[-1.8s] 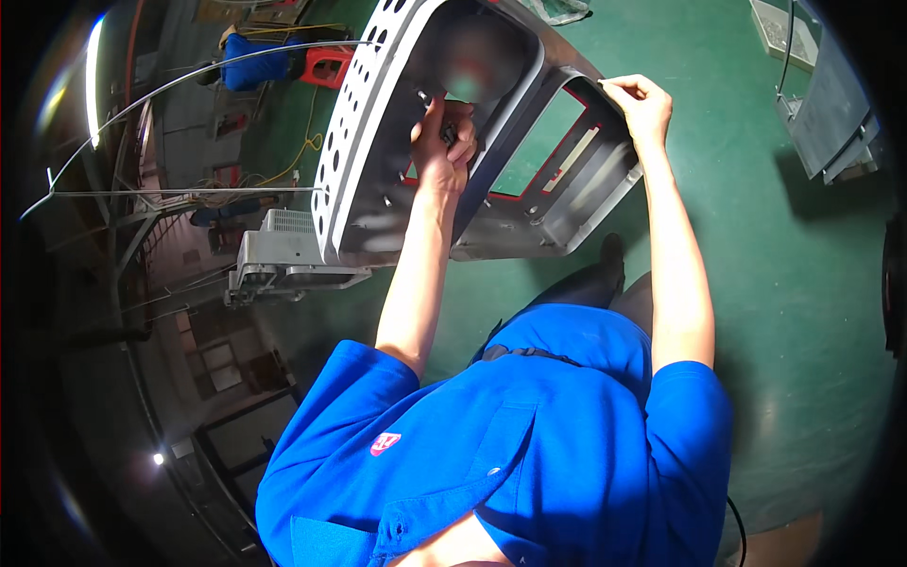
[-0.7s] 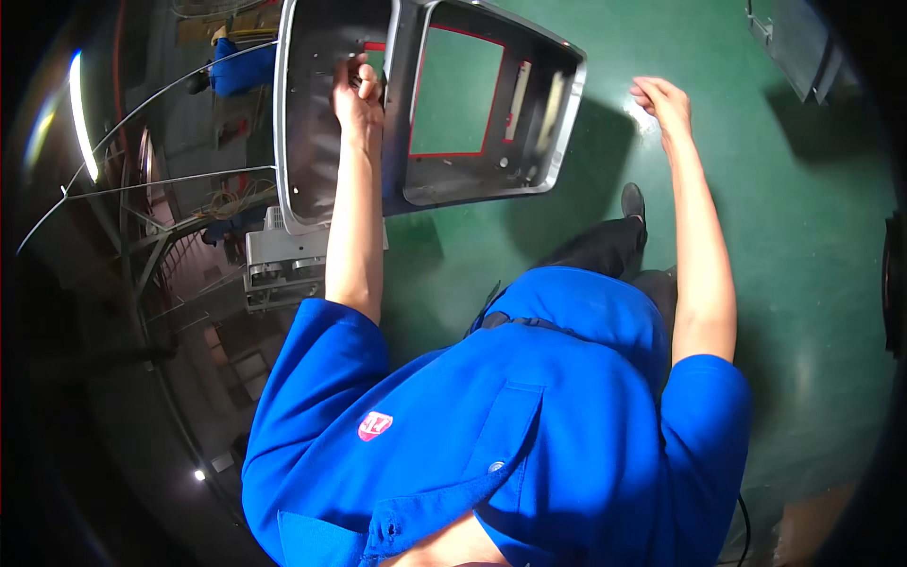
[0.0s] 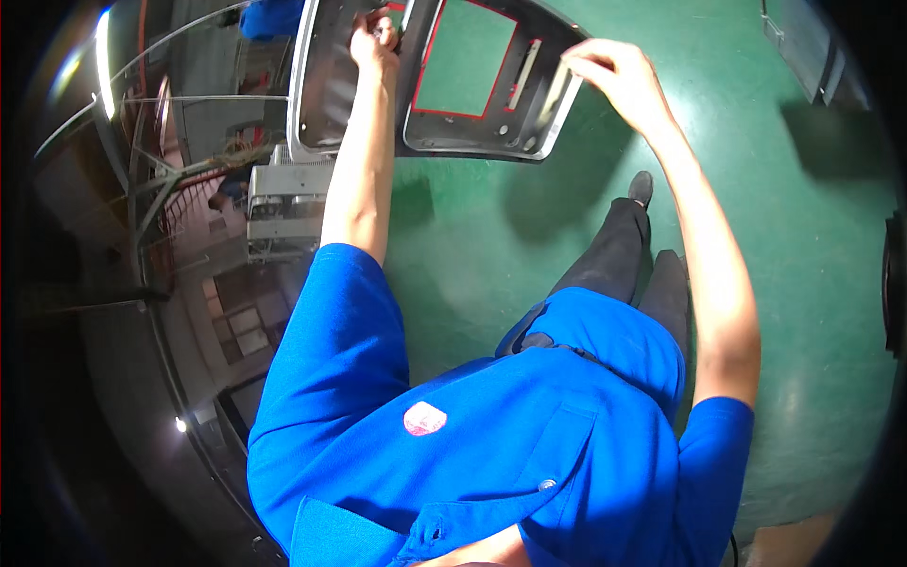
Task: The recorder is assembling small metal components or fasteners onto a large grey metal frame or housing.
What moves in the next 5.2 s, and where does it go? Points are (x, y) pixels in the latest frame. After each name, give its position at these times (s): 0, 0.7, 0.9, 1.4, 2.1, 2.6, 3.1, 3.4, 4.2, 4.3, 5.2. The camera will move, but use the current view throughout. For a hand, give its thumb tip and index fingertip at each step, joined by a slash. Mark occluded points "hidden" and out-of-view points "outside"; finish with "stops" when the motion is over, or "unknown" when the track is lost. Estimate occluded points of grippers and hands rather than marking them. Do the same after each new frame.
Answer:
large grey metal housing: (425, 71) (411, 75) (411, 68) (425, 62) (424, 82) (417, 92) (421, 90) (421, 89) (426, 66) (427, 59) (434, 60)
handful of small fasteners: (380, 31) (384, 24) (385, 22) (388, 17) (373, 27) (363, 26) (366, 26) (366, 28) (375, 33) (380, 40) (694, 73)
left hand: (350, 19)/(381, 14) (383, 1)/outside outside (371, 2)/outside (357, 14)/(379, 10) (352, 13)/(365, 12) (354, 15)/(368, 13) (353, 16)/(370, 12) (360, 21)/(378, 16) (363, 29)/(376, 24) (702, 42)/(716, 48)
right hand: (571, 64)/(569, 63) (395, 5)/outside outside (546, 41)/(545, 40) (523, 85)/(525, 81) (522, 82)/(523, 79) (526, 82)/(529, 83) (530, 84)/(532, 83) (533, 78)/(535, 86) (551, 78)/(551, 85) (719, 67)/(715, 61)

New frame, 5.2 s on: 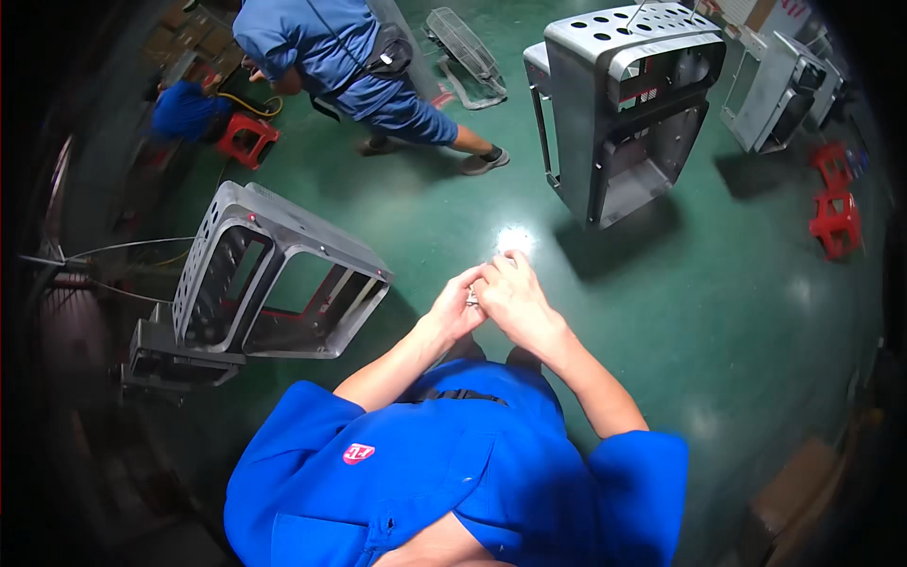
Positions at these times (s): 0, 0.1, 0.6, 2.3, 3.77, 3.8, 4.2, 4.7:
large grey metal housing: (628, 113) (628, 113) (628, 113) (628, 113) (578, 80) (578, 80) (564, 78) (547, 88)
handful of small fasteners: (472, 298) (506, 292) (551, 265) (567, 160) (637, 104) (636, 105) (635, 110) (634, 112)
small white fastener: hidden hidden hidden hidden (701, 158) (701, 156) (681, 82) (667, 81)
left hand: (481, 266)/(494, 267) (513, 265)/(525, 267) (558, 235)/(573, 235) (582, 143)/(587, 158) (637, 73)/(640, 81) (634, 73)/(639, 81) (631, 82)/(636, 83) (629, 85)/(631, 92)
right hand: (487, 298)/(485, 292) (521, 291)/(518, 284) (576, 249)/(573, 243) (597, 148)/(603, 147) (703, 152)/(702, 150) (702, 147)/(701, 144) (683, 86)/(684, 87) (671, 83)/(671, 83)

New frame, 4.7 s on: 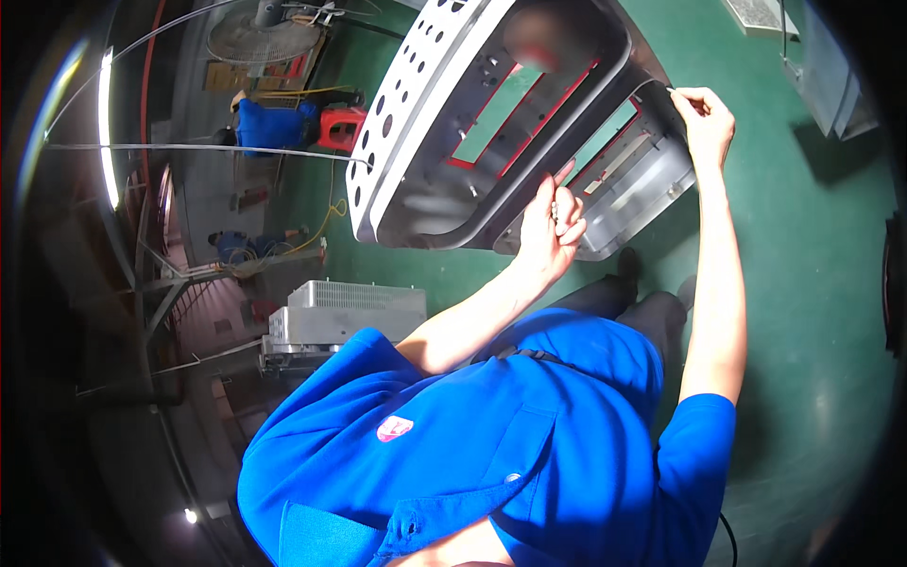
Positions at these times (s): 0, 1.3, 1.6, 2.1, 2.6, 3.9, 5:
large grey metal housing: (513, 128) (491, 153) (491, 156) (500, 144) (503, 123) (470, 154) (502, 136)
handful of small fasteners: (557, 217) (585, 174) (581, 173) (586, 177) (593, 177) (580, 171) (581, 169)
small white fastener: hidden hidden (597, 156) (607, 164) (510, 94) hidden hidden
left hand: (543, 174)/(571, 162) (547, 146)/(561, 138) (546, 145)/(561, 135) (553, 148)/(571, 131) (563, 142)/(584, 120) (551, 152)/(568, 131) (547, 142)/(562, 130)
right hand: (677, 94)/(680, 92) (605, 155)/(601, 149) (605, 153)/(601, 149) (614, 161)/(615, 154) (519, 89)/(517, 81) (464, 135)/(462, 127) (607, 147)/(614, 147)

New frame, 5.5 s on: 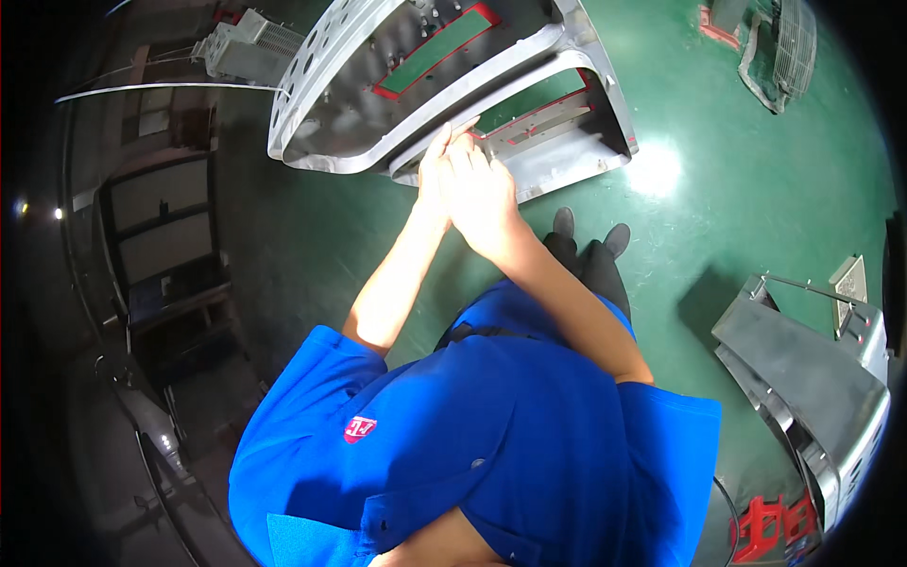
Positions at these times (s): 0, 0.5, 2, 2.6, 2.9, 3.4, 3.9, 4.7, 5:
large grey metal housing: (456, 88) (450, 79) (444, 73) (457, 73) (454, 74) (457, 71) (452, 61) (444, 62) (450, 69)
handful of small fasteners: hidden hidden (473, 151) (486, 144) (486, 136) (497, 134) (485, 130) (477, 118) (476, 117)
left hand: (452, 131)/(475, 122) (465, 143)/(480, 136) (460, 118)/(501, 112) (469, 116)/(510, 107) (468, 108)/(508, 97) (476, 106)/(504, 104) (460, 109)/(478, 100) (457, 98)/(492, 92) (452, 96)/(489, 90)
right hand: (453, 186)/(454, 150) (460, 182)/(454, 163) outside outside outside (481, 140)/(474, 125) (469, 132)/(462, 121) outside outside

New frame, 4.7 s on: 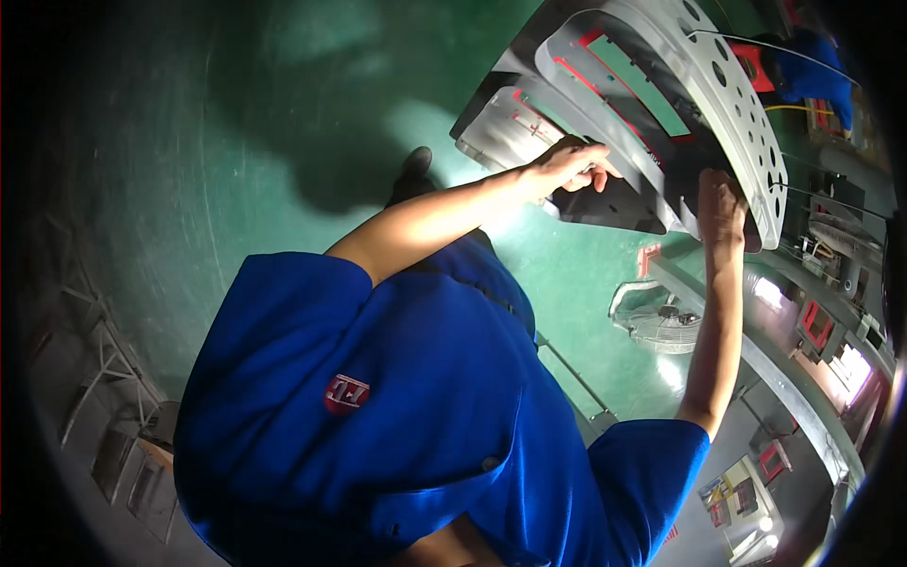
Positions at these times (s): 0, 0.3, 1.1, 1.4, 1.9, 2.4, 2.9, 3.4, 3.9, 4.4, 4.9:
large grey metal housing: (631, 120) (624, 124) (620, 130) (622, 134) (628, 145) (586, 118) stops
handful of small fasteners: (588, 169) (587, 165) (590, 168) hidden hidden hidden (521, 277) (499, 251) (492, 231) (507, 224) hidden
left hand: (606, 151)/(615, 177) (606, 144)/(614, 171) (607, 148)/(618, 173) (606, 152)/(618, 177) (607, 151)/(619, 178) (544, 193)/(529, 221) (550, 253)/(533, 276) (511, 253)/(505, 260) (499, 233)/(490, 237) (529, 228)/(517, 237) (529, 235)/(504, 250)
right hand: (711, 185)/(708, 184) (713, 195)/(709, 194) (720, 180)/(718, 181) (722, 178)/(719, 179) (703, 183)/(702, 181) (533, 234)/(542, 232) (534, 282)/(541, 279) (513, 267)/(522, 265) (486, 242)/(497, 240) (512, 232)/(514, 230) (508, 241)/(511, 245)

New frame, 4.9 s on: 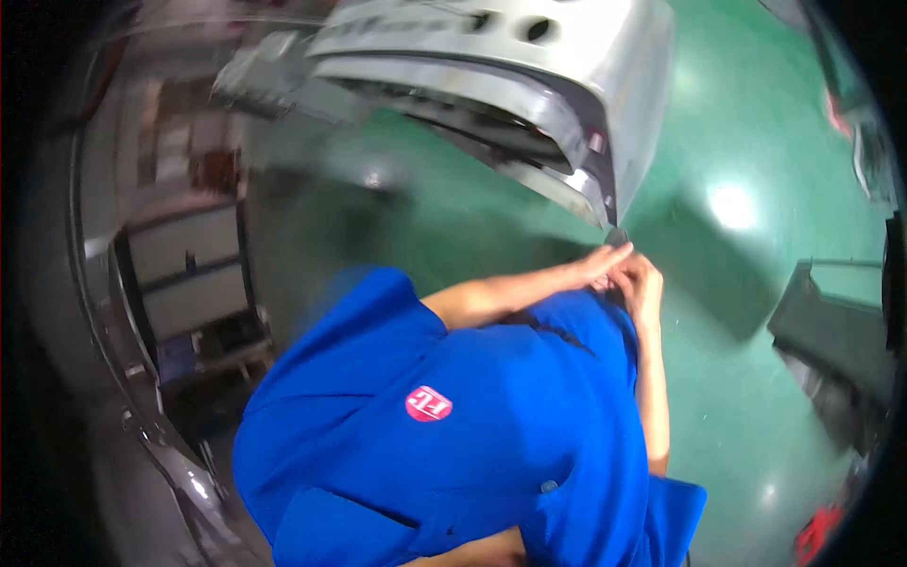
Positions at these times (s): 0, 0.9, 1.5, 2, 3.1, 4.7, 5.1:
large grey metal housing: (510, 88) (526, 58) (511, 71) (530, 68) (554, 74) (674, 232) (674, 232)
left hand: (628, 246)/(625, 278) (617, 157)/(608, 160) (582, 162)/(577, 156) (577, 146)/(587, 132) (603, 138)/(608, 134) (733, 315)/(716, 329) (762, 333)/(757, 330)
right hand: (613, 272)/(621, 270) (650, 238)/(649, 241) (627, 206)/(627, 209) (629, 197)/(632, 199) (621, 155)/(624, 158) (716, 344)/(717, 346) (742, 388)/(743, 390)

